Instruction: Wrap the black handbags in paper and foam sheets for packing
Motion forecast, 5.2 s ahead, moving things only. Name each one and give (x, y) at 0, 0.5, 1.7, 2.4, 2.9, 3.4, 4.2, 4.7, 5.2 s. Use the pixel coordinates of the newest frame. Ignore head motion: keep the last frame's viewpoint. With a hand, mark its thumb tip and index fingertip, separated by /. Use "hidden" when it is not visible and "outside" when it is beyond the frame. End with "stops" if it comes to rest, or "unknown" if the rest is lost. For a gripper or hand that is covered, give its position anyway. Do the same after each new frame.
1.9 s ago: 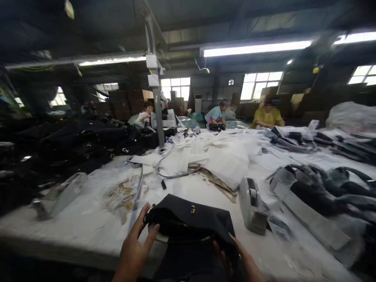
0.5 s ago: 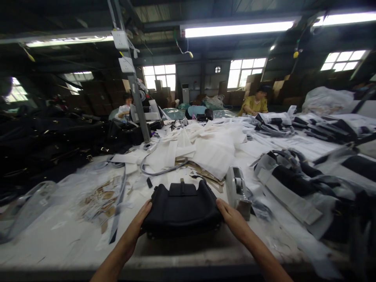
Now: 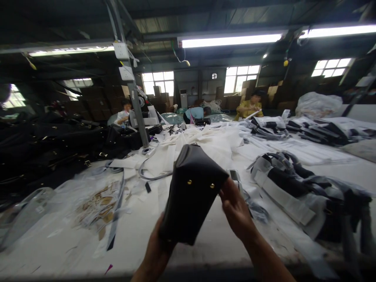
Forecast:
black handbag: (191, 194) (186, 220) (185, 220) (190, 230) (189, 228) (188, 227) (185, 229) (187, 229) (188, 228)
thin white wrapping paper sheet: (211, 159) (211, 159) (211, 159) (211, 159) (211, 159) (211, 159) (211, 159) (211, 159) (202, 157)
right hand: (225, 198)/(219, 171) (199, 248)/(184, 220) (202, 247)/(192, 225) (205, 252)/(197, 236) (198, 233)/(189, 231) (187, 196)/(186, 196) (187, 227)/(192, 232) (202, 176)/(205, 160) (208, 161)/(204, 155)

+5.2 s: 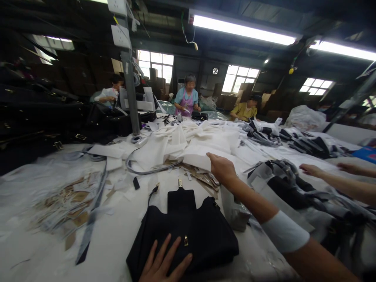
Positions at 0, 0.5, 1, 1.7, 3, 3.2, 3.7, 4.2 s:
black handbag: (183, 237) (183, 231) (182, 232) (185, 227) (183, 230) stops
thin white wrapping paper sheet: (203, 155) (176, 236) (177, 232) (182, 228) (180, 233) stops
left hand: (173, 263)/(190, 256) (167, 278)/(186, 260) (166, 281)/(184, 262) (178, 253)/(182, 228) (179, 259)/(189, 238) (179, 258)/(189, 238) (179, 259)/(187, 236) (175, 257)/(187, 237)
right hand: (213, 162)/(208, 154) (198, 277)/(181, 260) (196, 274)/(183, 255) (199, 278)/(186, 256) (205, 257)/(188, 238) (204, 262)/(187, 241) (203, 258)/(184, 236) (203, 250)/(189, 233)

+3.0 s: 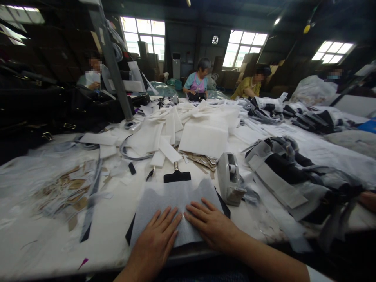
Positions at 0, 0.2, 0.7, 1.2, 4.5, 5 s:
black handbag: (178, 208) (178, 208) (179, 207) (178, 209) (177, 192) (177, 191)
thin white wrapping paper sheet: (176, 211) (177, 211) (176, 211) (176, 212) (177, 192) (176, 192)
left hand: (175, 233)/(184, 215) (175, 232)/(184, 215) (175, 233)/(182, 214) (171, 232)/(182, 215) (165, 191)/(169, 187) unknown
right hand: (200, 230)/(183, 216) (198, 234)/(183, 218) (197, 231)/(180, 214) (198, 225)/(184, 211) (186, 184)/(184, 183) (187, 186)/(183, 190)

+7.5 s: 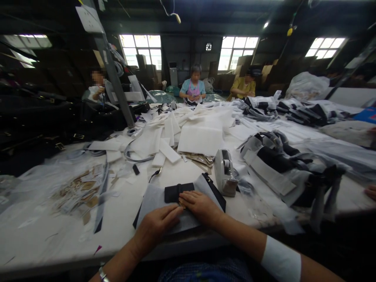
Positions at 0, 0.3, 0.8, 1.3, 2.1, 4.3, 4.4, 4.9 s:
wide white foam strip: (169, 152) (169, 152) (169, 152) (169, 152) (169, 152) (172, 148) (177, 153) (174, 203)
left hand: (176, 219)/(182, 210) (175, 219)/(184, 210) (174, 220)/(183, 213) (177, 217)/(184, 212) (176, 218)/(183, 213) (182, 217)/(190, 206) (182, 221)/(189, 204) (182, 223)/(186, 212)
right hand: (184, 207)/(178, 200) (185, 207)/(178, 199) (190, 203)/(179, 200) (189, 204)/(179, 202) (181, 205)/(178, 206) (179, 154)/(176, 149) (187, 156)/(180, 150) (196, 202)/(178, 196)

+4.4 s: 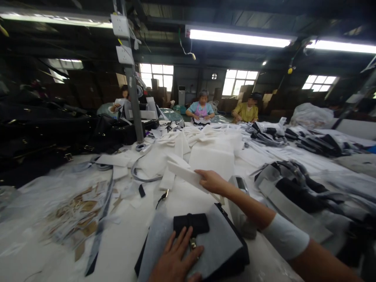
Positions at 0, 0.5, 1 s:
wide white foam strip: (188, 175) (184, 242) (185, 226)
left hand: (194, 270)/(204, 247) (195, 275)/(199, 256) (197, 276)/(197, 245)
right hand: (201, 182)/(193, 174) (213, 246)/(192, 234) (209, 248)/(197, 233)

